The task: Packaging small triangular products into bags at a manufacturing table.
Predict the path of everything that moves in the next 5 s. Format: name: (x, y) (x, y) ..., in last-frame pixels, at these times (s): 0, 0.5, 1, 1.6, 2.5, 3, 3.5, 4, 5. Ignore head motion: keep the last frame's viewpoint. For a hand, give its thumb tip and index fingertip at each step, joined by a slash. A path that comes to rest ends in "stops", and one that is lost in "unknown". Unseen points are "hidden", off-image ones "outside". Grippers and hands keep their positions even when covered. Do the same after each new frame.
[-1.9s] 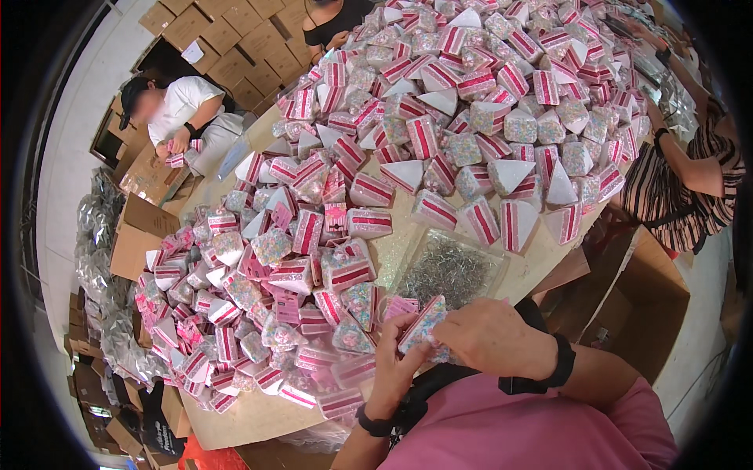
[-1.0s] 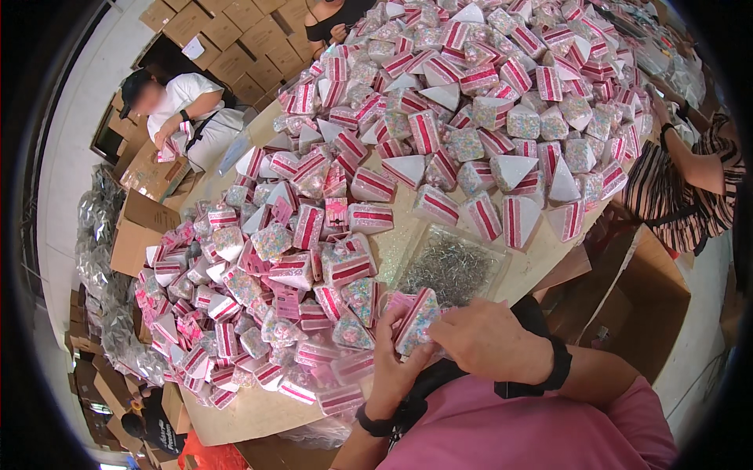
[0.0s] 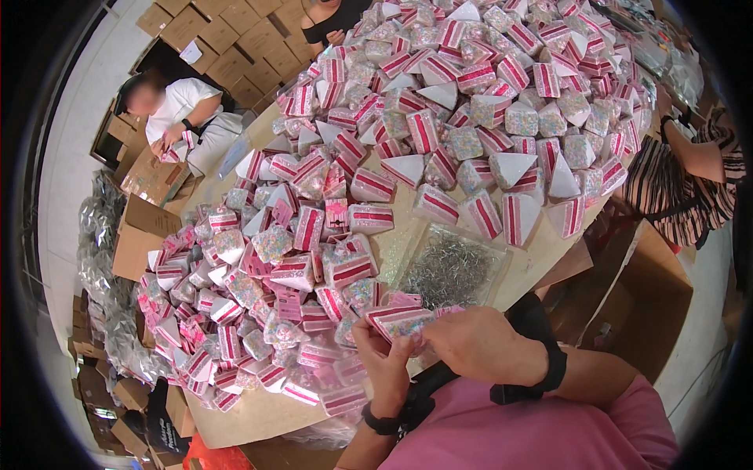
triangular cake-slice toy with pink stripes: (399, 323) (393, 319) (392, 318) (391, 319) (416, 318) (403, 314) (393, 313) (390, 312) (397, 314)
left hand: (400, 335)/(379, 310) (400, 336)/(377, 309) (403, 339)/(373, 309) (412, 338)/(362, 314) (428, 345)/(389, 300) (428, 338)/(373, 304) (423, 335)/(358, 311) (413, 338)/(356, 313) (419, 340)/(369, 307)
right hand: (437, 344)/(439, 341) (436, 344)/(438, 337) (436, 339)/(440, 335) (434, 331)/(436, 326) (440, 335)/(446, 326) (439, 332)/(441, 322) (436, 330)/(435, 322) (432, 312)/(434, 312) (428, 325)/(431, 323)

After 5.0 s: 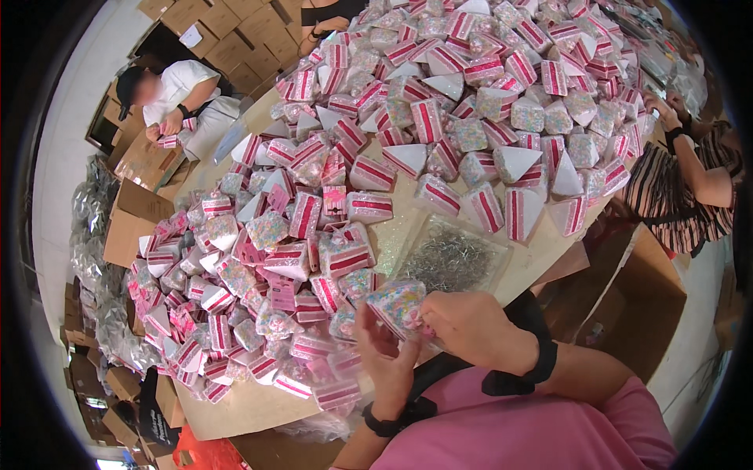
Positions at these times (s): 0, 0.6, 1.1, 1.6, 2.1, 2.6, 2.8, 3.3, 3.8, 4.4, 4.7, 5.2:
triangular cake-slice toy with pink stripes: (398, 307) (369, 300) (318, 302) (320, 307) (320, 307) (320, 307) (320, 307) (320, 307) (327, 294) (324, 295) (271, 306) (311, 344)
left hand: (419, 335)/(368, 298) (379, 326)/(343, 292) (325, 318)/(300, 302) (437, 363)/(427, 340) (436, 378)/(429, 362) (420, 365)/(421, 366) (417, 364)/(418, 366) (405, 351)/(407, 356) (341, 304)/(309, 281) (342, 302)/(316, 289) (275, 313)/(247, 298) (280, 365)/(293, 341)
right hand: (430, 319)/(433, 317) (444, 317)/(444, 318) (443, 326)/(443, 327) (436, 350)/(438, 355) (436, 370)/(417, 352) (426, 368)/(423, 359) (424, 370)/(427, 365) (427, 360)/(422, 353) (437, 346)/(431, 345) (443, 338)/(434, 339) (440, 337)/(432, 343) (442, 341)/(436, 349)

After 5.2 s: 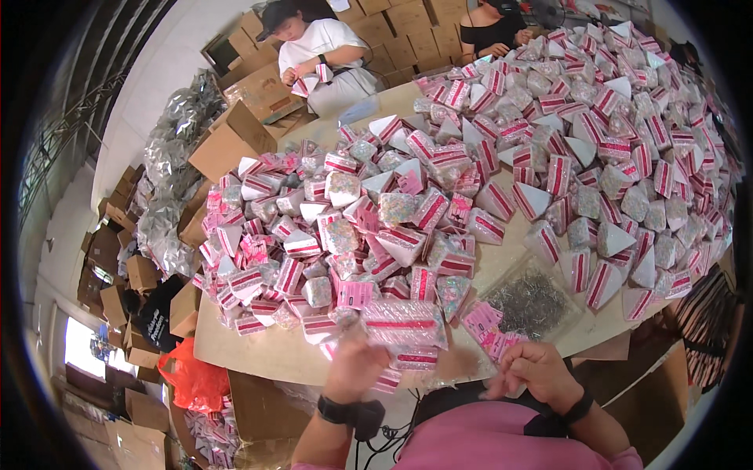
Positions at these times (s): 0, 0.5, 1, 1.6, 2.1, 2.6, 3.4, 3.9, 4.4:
triangular cake-slice toy with pink stripes: (398, 323) (406, 414) (403, 404) (408, 392) (430, 301) (456, 309) (473, 315) stops
small pink paper tag: hidden (492, 409) (481, 408) (482, 407) (498, 388) hidden hidden hidden hidden
left hand: (358, 331)/(380, 314) (386, 410)/(410, 380) (395, 400)/(417, 372) (373, 385)/(420, 357) (399, 317)/(436, 294) (429, 325)/(460, 297) (452, 330)/(464, 300) (469, 335)/(467, 300) (476, 337)/(464, 297)
right hand: (511, 364)/(502, 369) (497, 375)/(491, 381) (472, 378)/(467, 384) (473, 375)/(468, 383) (496, 354)/(487, 358) (496, 339)/(488, 338) (491, 340)/(486, 345) (495, 342)/(489, 339) (498, 343)/(493, 340)

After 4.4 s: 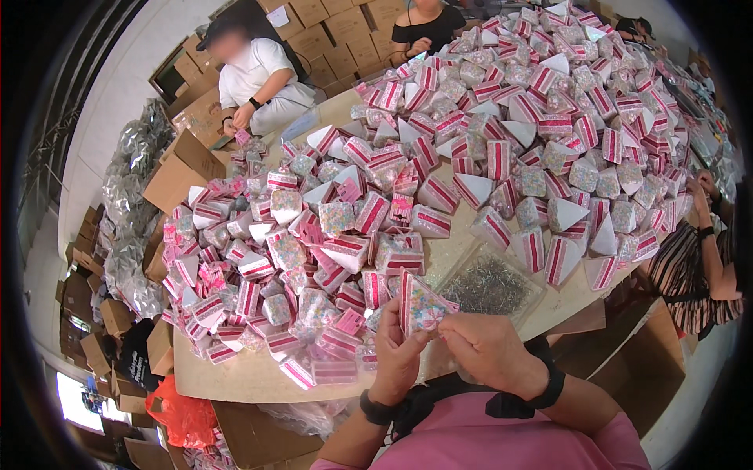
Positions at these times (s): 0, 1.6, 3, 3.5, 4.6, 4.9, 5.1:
triangular cake-slice toy with pink stripes: (421, 305) (417, 313) (449, 326) (451, 322) (477, 364) (484, 371) (455, 378)
left hand: (428, 332)/(412, 295) (426, 338)/(392, 295) (449, 343)/(437, 305) (435, 330)/(440, 305) (452, 356)/(455, 342) (453, 363)/(456, 355) (447, 357)/(445, 352)
right hand: (450, 334)/(446, 332) (447, 337)/(451, 342) (463, 304)/(469, 298) (464, 300)/(469, 296) (461, 349)/(463, 358) (459, 354)/(461, 364) (457, 359)/(460, 359)

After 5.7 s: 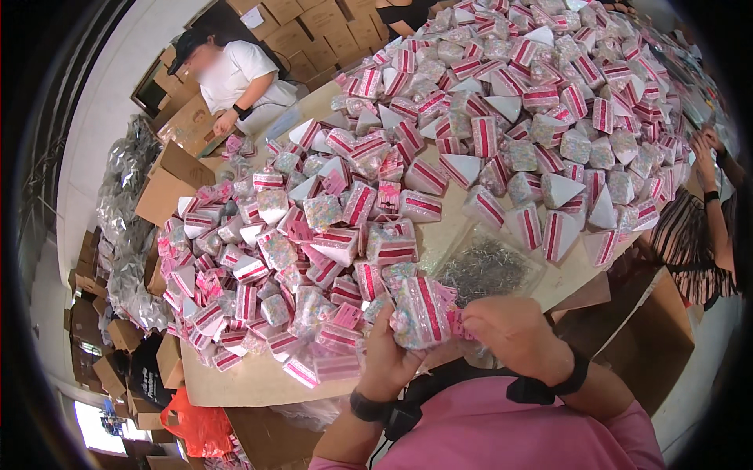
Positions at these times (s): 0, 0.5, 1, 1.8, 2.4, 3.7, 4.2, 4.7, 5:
left hand: (395, 301)/(419, 288) (413, 316)/(410, 286) (425, 321)/(402, 286) (428, 321)/(385, 292) (428, 325)/(385, 293) (435, 326)/(382, 293) (434, 326)/(386, 294) (431, 331)/(384, 298) (438, 333)/(395, 299)
right hand: (468, 327)/(469, 319) (454, 332)/(450, 320) (455, 332)/(455, 322) (457, 327)/(460, 322) (453, 328)/(453, 322) (456, 318)/(452, 318) (453, 317)/(453, 324) (450, 321)/(452, 325) (448, 326)/(456, 317)

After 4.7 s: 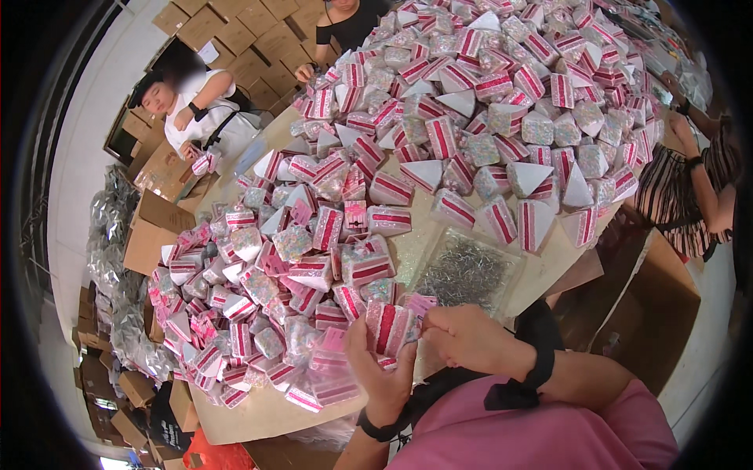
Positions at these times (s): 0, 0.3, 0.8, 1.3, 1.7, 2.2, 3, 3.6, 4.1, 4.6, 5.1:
triangular cake-slice toy with pink stripes: (392, 329) (399, 326) (366, 332) hidden hidden hidden hidden hidden hidden hidden hidden
triangular cake-slice toy with pink stripes: hidden hidden hidden (369, 332) (369, 332) (369, 332) (369, 332) (369, 332) (369, 332) (374, 324) (379, 315)
left hand: (415, 344)/(362, 319) (422, 345)/(374, 318) (361, 345)/(346, 328) (339, 340)/(326, 316) (451, 344)/(449, 338) (469, 291)/(464, 283) (433, 284)/(429, 270) (447, 305)/(446, 291) (460, 320)/(465, 317) (403, 299)/(397, 293) (403, 295)/(398, 291)
right hand: (429, 333)/(433, 336) (428, 338)/(435, 328) (418, 350)/(420, 346) (477, 340)/(473, 341) (502, 317)/(502, 320) (506, 317)/(506, 321) (502, 314)/(500, 318) (479, 303)/(473, 295) (476, 320)/(473, 316) (484, 312)/(481, 311) (482, 308)/(477, 308)

